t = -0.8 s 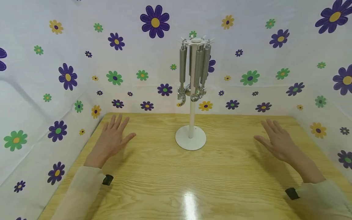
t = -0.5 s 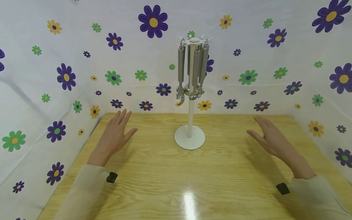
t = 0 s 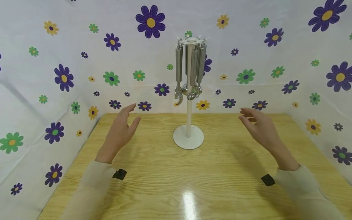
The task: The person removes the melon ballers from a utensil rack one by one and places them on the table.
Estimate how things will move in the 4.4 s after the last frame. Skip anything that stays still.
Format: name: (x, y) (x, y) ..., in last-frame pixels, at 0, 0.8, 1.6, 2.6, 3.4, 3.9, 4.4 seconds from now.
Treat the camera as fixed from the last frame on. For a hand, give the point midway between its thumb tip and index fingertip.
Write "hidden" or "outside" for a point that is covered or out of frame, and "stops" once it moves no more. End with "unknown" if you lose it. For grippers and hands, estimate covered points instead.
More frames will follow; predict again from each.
steel melon baller with round scoop: (193, 71) (193, 71) (193, 71) (190, 73) (198, 76) (198, 76) (206, 78)
left hand: (140, 112) (156, 84) (177, 48) (186, 44) stops
right hand: (239, 114) (217, 95) (200, 74) (189, 73) (194, 78) (195, 77) (203, 78)

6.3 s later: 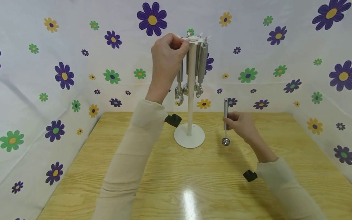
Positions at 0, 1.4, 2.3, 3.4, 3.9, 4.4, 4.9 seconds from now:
steel melon baller with round scoop: (225, 123) (220, 142) stops
right hand: (223, 119) (217, 136) (217, 136) (219, 106) (216, 84) (212, 67) (205, 64)

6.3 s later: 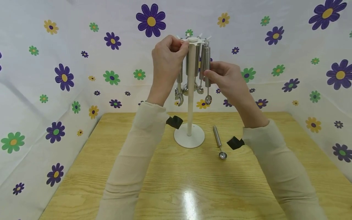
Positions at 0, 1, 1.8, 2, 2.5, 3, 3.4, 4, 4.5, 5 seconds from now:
steel melon baller with oval scoop: (208, 72) (226, 74) (236, 89) (237, 94) (238, 110) (235, 123) (232, 130) (230, 138) (229, 139) (227, 141)
right hand: (204, 70) (222, 71) (232, 84) (233, 90) (234, 105) (231, 118) (229, 124) (226, 130) (226, 132) (224, 134)

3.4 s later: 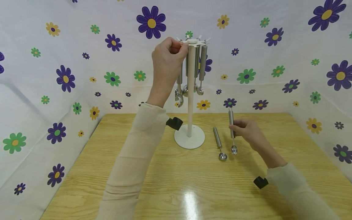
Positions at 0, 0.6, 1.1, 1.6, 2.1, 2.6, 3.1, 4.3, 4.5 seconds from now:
steel melon baller with oval scoop: (232, 131) (230, 138) (229, 140) (227, 142) (226, 143) stops
right hand: (229, 125) (227, 131) (226, 133) (224, 135) (224, 136) (224, 137) (227, 132) (235, 85) (237, 75)

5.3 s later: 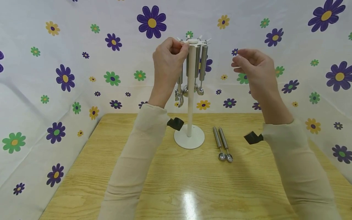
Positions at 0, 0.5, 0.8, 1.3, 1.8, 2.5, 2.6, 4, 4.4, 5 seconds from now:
steel melon baller with large round scoop: (203, 71) (203, 71) (203, 71) (200, 71) (199, 72) (202, 73) (202, 73) (213, 78) (227, 78) (254, 82)
left hand: (187, 48) (187, 49) (187, 48) (187, 48) (187, 47) (201, 49) (201, 48) (184, 49) stops
right hand: (235, 56) (216, 62) (208, 64) (200, 65) (195, 67) (196, 68) (197, 68) (206, 76) (219, 75) (245, 78)

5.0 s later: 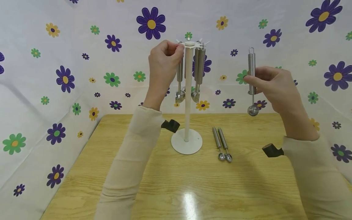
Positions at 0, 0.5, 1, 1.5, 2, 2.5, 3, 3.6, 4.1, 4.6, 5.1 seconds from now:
steel melon baller with large round scoop: (252, 82) (271, 86) (270, 90) (260, 102) (249, 115) (240, 128) (236, 136) (235, 141) (234, 144) (232, 144) (231, 145)
right hand: (244, 78) (261, 81) (260, 85) (252, 96) (241, 109) (233, 122) (229, 130) (229, 135) (228, 138) stops

